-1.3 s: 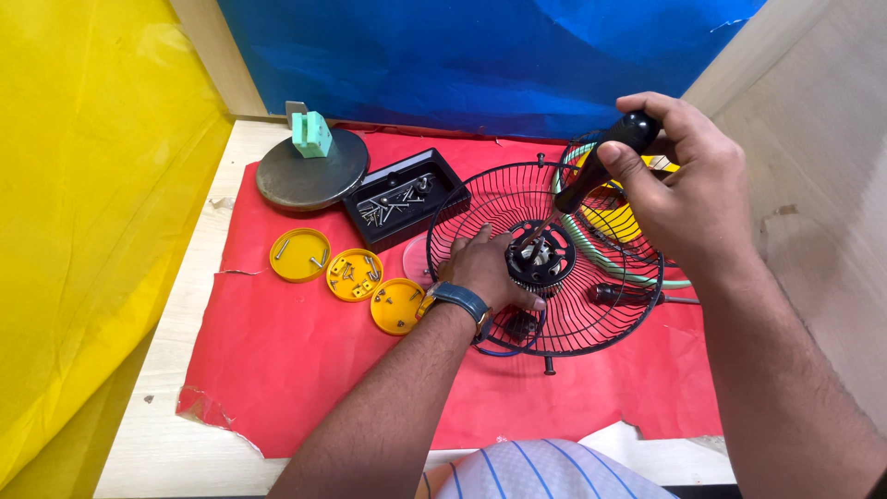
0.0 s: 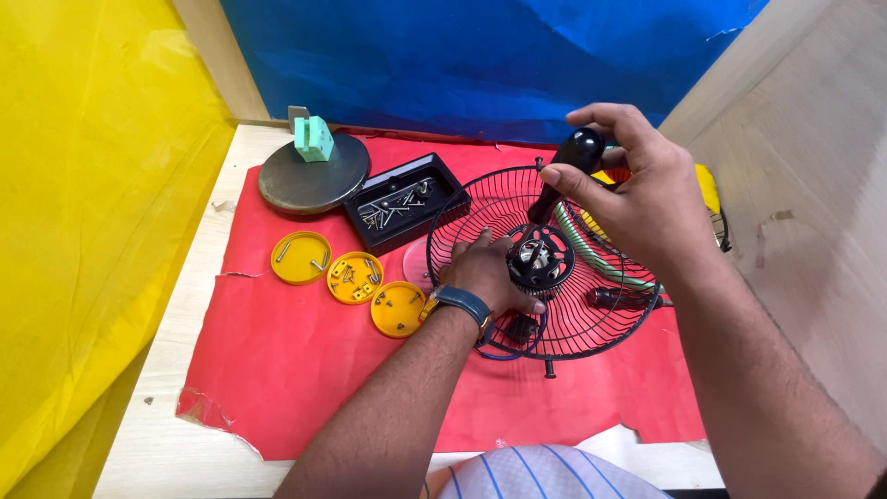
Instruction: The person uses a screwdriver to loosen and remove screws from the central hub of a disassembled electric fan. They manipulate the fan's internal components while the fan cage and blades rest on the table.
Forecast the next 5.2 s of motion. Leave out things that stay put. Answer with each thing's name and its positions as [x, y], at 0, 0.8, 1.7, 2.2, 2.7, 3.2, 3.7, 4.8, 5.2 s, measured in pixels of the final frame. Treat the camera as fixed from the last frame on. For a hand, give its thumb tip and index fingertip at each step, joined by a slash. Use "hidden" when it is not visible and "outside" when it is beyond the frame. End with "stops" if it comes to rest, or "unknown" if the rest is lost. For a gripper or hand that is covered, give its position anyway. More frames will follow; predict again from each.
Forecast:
black-handled screwdriver: [557, 187] [562, 195] [565, 197] [572, 195] [574, 204] [557, 197] [567, 209] [572, 194] [574, 199]
right hand: [549, 175]/[580, 123] [567, 168]/[556, 136] [576, 147]/[585, 141] [616, 151]/[609, 129] [585, 149]/[629, 141] [583, 159]/[587, 139] [569, 160]/[597, 160] [581, 159]/[599, 127] [582, 161]/[603, 148]

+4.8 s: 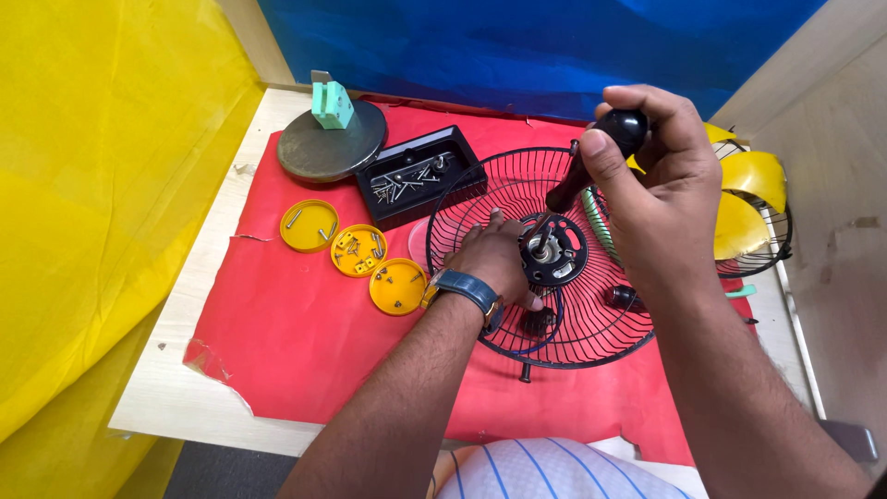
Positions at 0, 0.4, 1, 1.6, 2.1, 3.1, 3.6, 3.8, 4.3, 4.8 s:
right hand: [589, 139]/[615, 101] [592, 141]/[619, 127] [615, 134]/[619, 97] [623, 134]/[604, 108] [605, 140]/[621, 114] [654, 122]/[647, 105] [624, 130]/[649, 107] [649, 128]/[652, 106] [625, 130]/[654, 113] [623, 111]/[654, 110]

